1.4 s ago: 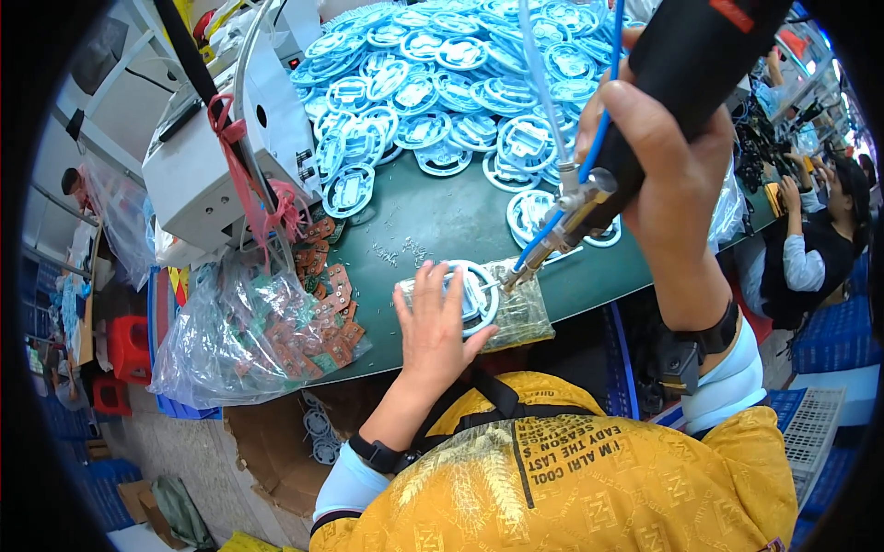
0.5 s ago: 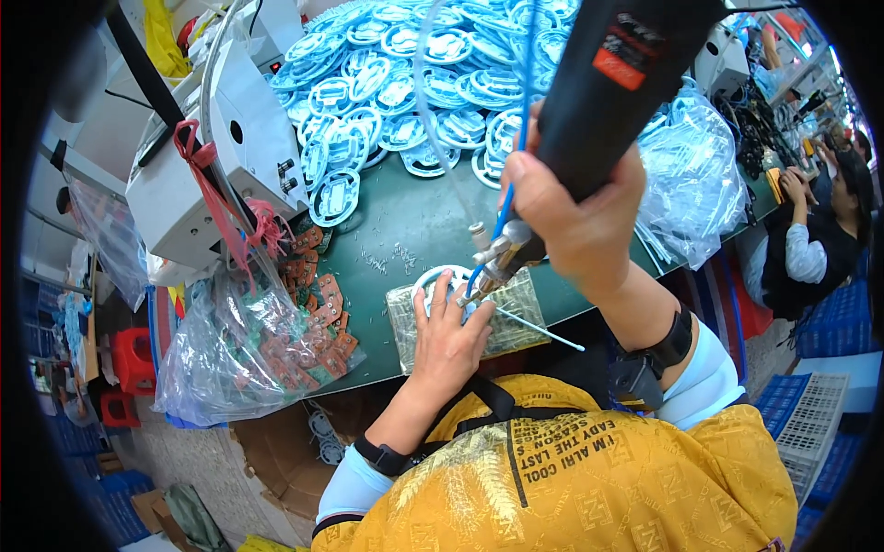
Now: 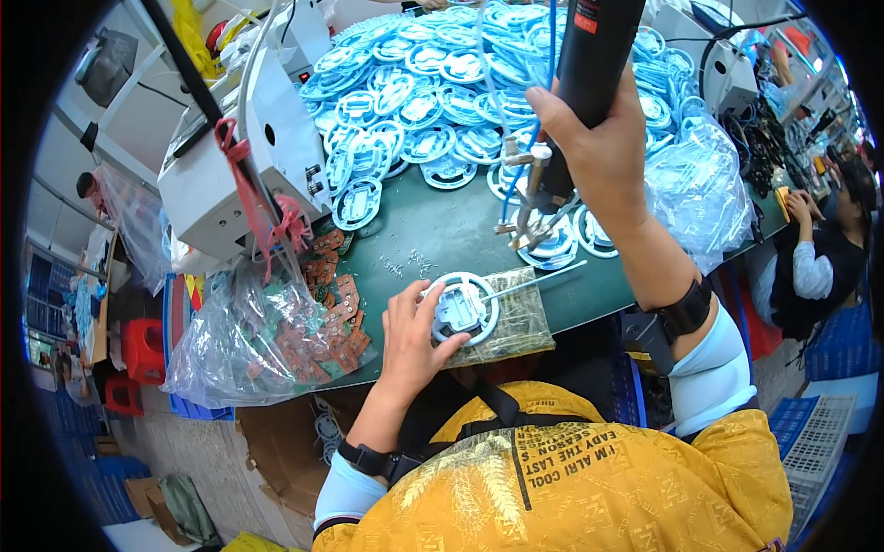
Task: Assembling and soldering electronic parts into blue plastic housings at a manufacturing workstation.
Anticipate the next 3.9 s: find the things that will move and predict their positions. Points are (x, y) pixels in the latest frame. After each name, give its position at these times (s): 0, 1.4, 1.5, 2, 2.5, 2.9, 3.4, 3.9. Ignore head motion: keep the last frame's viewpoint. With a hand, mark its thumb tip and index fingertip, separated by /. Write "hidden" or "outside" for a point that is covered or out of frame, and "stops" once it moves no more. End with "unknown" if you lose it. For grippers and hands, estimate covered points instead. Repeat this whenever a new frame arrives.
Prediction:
black electric screwdriver: (586, 83) (622, 56) stops
blue wheel assembly with antenna: (461, 309) (445, 298) (450, 297) (468, 307) (442, 357) (313, 457) hidden hidden
blue wheel housing base: (356, 203) (356, 203) (356, 203) (356, 203) (356, 203) (356, 203) (360, 203) (445, 241)
left hand: (465, 339)/(448, 287) (440, 307)/(438, 305) (435, 300)/(445, 309) (461, 314)/(462, 309) (452, 378)/(408, 344) (330, 451)/(327, 450) (373, 293)/(356, 272) (398, 287)/(374, 266)
right hand: (529, 99)/(564, 74) (483, 331)/(491, 315) (481, 338)/(488, 317) (499, 344)/(503, 319) (473, 387)/(488, 371) (477, 299)/(487, 292) (382, 200)/(361, 185) (484, 261)/(463, 236)

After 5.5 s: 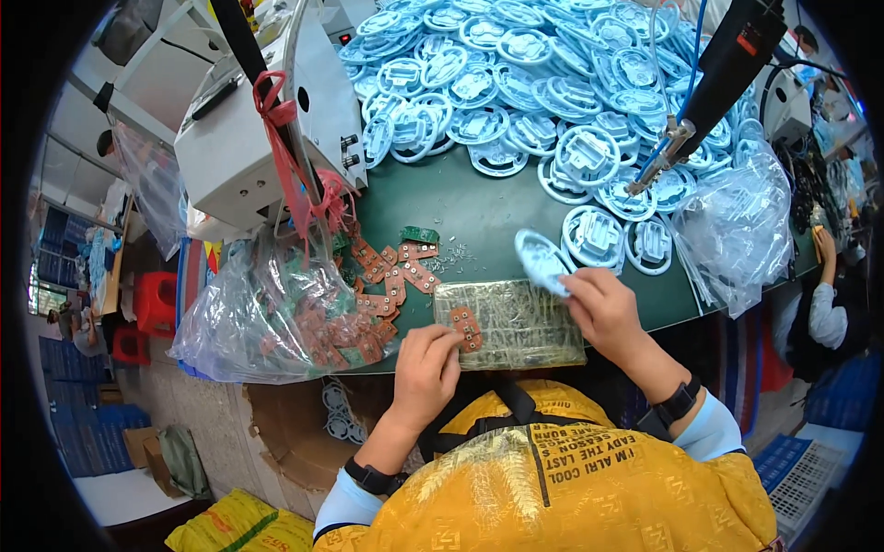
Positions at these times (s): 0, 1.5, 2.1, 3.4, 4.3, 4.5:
blue wheel housing base: (544, 262) (512, 306) (507, 310) (500, 311) (504, 305) (419, 269)
brown circuit board: (466, 328) (459, 314) (471, 314) (489, 310) stops
left hand: (458, 351)/(461, 337) (450, 318)/(449, 308) (467, 320)/(470, 309) (475, 327)/(484, 308) (496, 342)/(479, 297) (374, 274)/(418, 248)
right hand: (570, 293)/(566, 279) (552, 338)/(539, 313) (540, 347)/(532, 328) (670, 284)/(673, 284) (676, 262)/(677, 262) (667, 263)/(673, 259)

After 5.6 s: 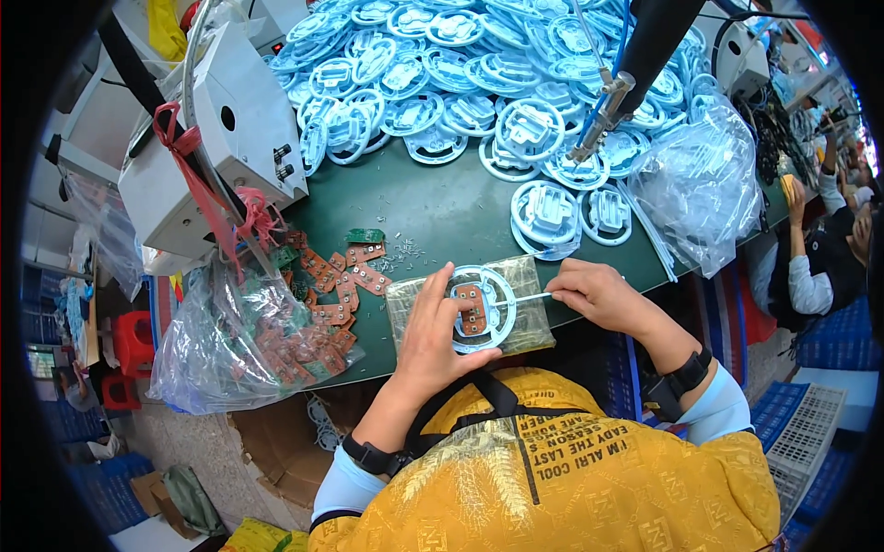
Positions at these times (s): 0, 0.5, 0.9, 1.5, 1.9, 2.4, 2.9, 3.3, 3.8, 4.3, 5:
black electric screwdriver: (649, 48) (649, 48) (649, 48) (649, 48) (661, 22) (637, 85) (630, 96) (699, 81) (621, 106) (604, 100) (596, 92)
thin blue antenna rod: (546, 295) (547, 292) (546, 292) (547, 292) (557, 291) (558, 288) (569, 286) (556, 289) stops
right hand: (557, 297)/(553, 291) (550, 296)/(545, 289) (536, 313)/(532, 297) (557, 285)/(558, 274) (620, 31)/(619, 9) (565, 118)/(537, 23) (564, 128)/(546, 44) (670, 54)/outside (532, 136)/(524, 52) (514, 133)/(516, 53) (495, 134)/(504, 52)

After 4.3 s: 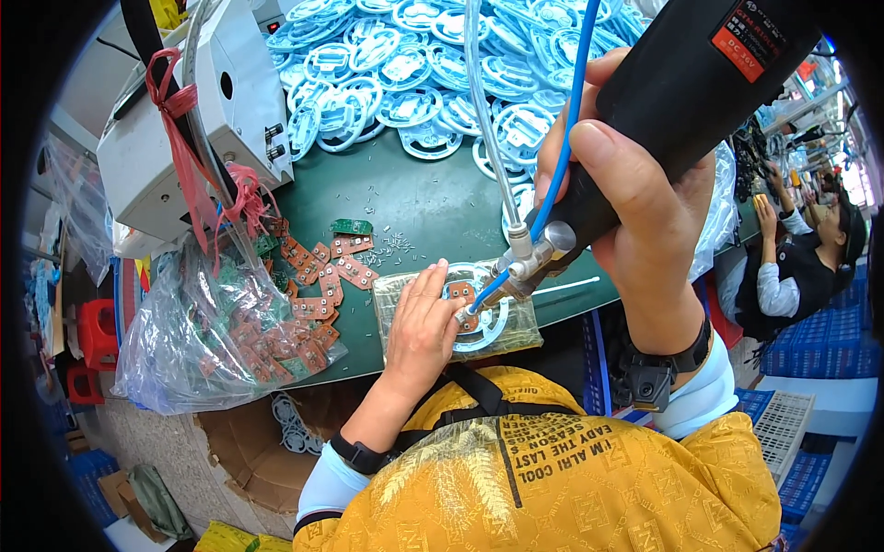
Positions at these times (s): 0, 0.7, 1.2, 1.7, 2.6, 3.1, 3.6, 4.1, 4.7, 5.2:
black electric screwdriver: (660, 117) (661, 111) (620, 86) (571, 76) (659, 135) (631, 150) (678, 134) (665, 152) (663, 52) (691, 43)
blue wheel housing base: (470, 308) (466, 306) (467, 306) (464, 304) (461, 288) (460, 287) (462, 286) (429, 267) (386, 243) (427, 284)
brown circuit board: (463, 305) (461, 307) (463, 306) (461, 304) (458, 284) (458, 283) (457, 283) hidden hidden hidden
thin blue antenna rod: (551, 288) (551, 293) (548, 292) (545, 293) hidden hidden hidden hidden (453, 190) (522, 223)
left hand: (454, 317)/(458, 302) (453, 323)/(450, 303) (459, 343)/(459, 303) (463, 350)/(457, 302) (467, 337)/(456, 287) stops
right hand: (580, 131)/(579, 59) (565, 128)/(571, 56) (532, 95)/(541, 33) (489, 109)/(513, 46) (541, 160)/(564, 75) (501, 209)/(530, 101) (563, 165)/(584, 76) (542, 197)/(569, 113) (614, 53)/(643, 36) (532, 206)/(539, 189)

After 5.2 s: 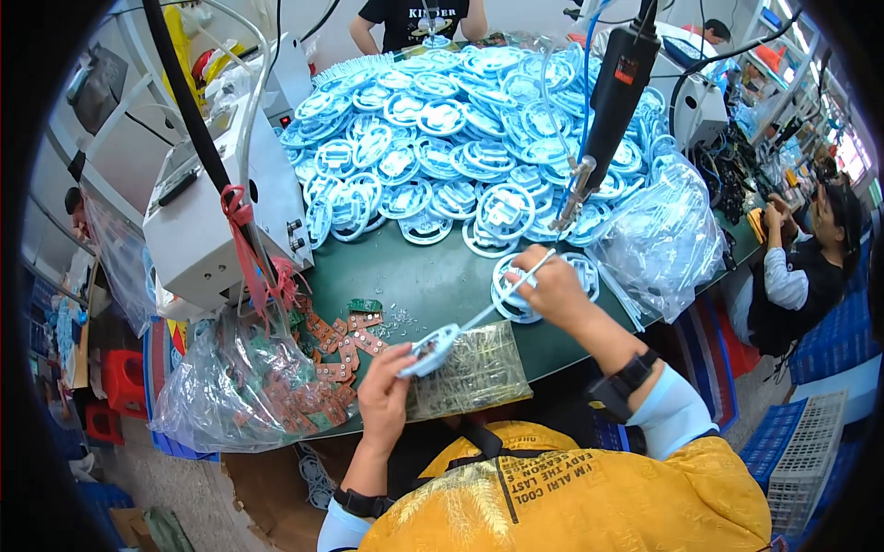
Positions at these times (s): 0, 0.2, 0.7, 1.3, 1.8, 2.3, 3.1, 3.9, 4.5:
blue wheel housing base: (430, 351) (438, 365) (401, 377) (443, 376) (447, 378) (468, 381) (466, 381) (465, 384) (467, 367)
brown circuit board: hidden (438, 366) (399, 377) (443, 376) (447, 376) hidden hidden hidden hidden
thin blue antenna rod: (507, 293) (512, 309) (476, 351) (512, 354) (511, 358) (521, 357) (538, 355) (536, 359) (535, 338)
blue wheel housing cover: hidden hidden hidden (437, 196) (423, 230) (466, 369) (465, 374) (465, 379) (467, 358)
blue wheel housing shell: (506, 211) (507, 208) hidden hidden (467, 250) stops
left hand: (406, 371)/(412, 355) (415, 392)/(429, 374) (383, 399)/(391, 386) (417, 400)/(421, 370) (421, 386)/(408, 362) (438, 380)/(439, 362) (433, 383)/(446, 366) (442, 379)/(446, 375) (437, 380)/(435, 360)
right hand: (515, 276)/(520, 260) (499, 243)/(492, 218) (442, 236)/(444, 197) (432, 214)/(421, 187) (451, 204)/(450, 216) (462, 381)/(446, 328) (477, 415)/(450, 342) (466, 414)/(452, 349) (596, 150)/(607, 125)

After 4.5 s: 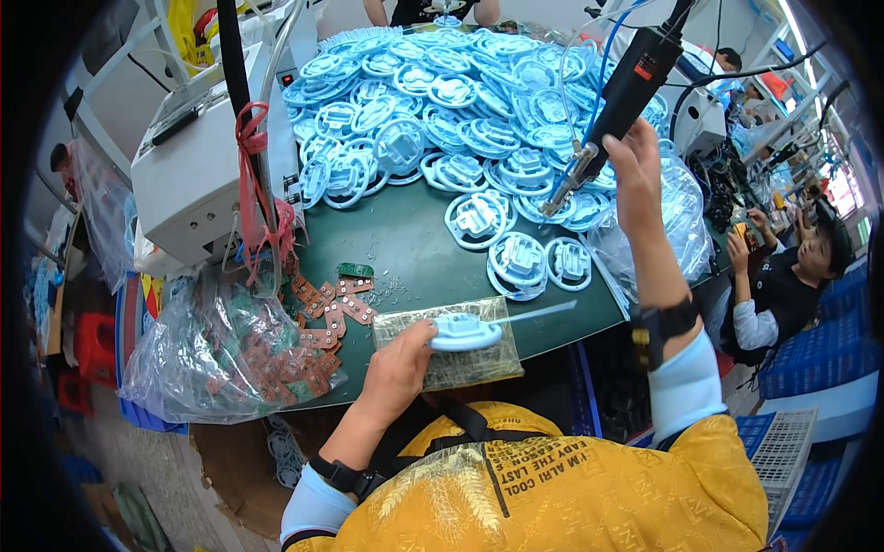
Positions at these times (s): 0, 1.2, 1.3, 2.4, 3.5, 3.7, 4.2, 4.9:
black electric screwdriver: (628, 94) (498, 143) (500, 145) (409, 188) (582, 176) (574, 176) (633, 215) (606, 226)
blue wheel housing base: (461, 338) (454, 355) (454, 355) (452, 348) (451, 341) (452, 341) (441, 340) (443, 331)
thin blue antenna rod: (532, 313) (529, 353) (529, 353) (520, 339) (526, 330) (516, 334) (518, 322) (521, 305)
blue wheel housing cover: (461, 328) (455, 357) (454, 358) (452, 350) (452, 343) (453, 344) (440, 342) (443, 334)
left hand: (428, 350)/(430, 328) (456, 382)/(431, 327) (456, 382)/(431, 328) (447, 382)/(426, 321) (468, 369)/(461, 312) (470, 369)/(460, 313) (456, 375)/(428, 315) (456, 365)/(427, 307)
right hand: (612, 136)/(623, 116) (467, 175)/(475, 132) (467, 178)/(476, 136) (431, 201)/(444, 130) (518, 180)/(534, 132) (496, 186)/(515, 143) (550, 200)/(559, 138) (509, 216)/(525, 150)

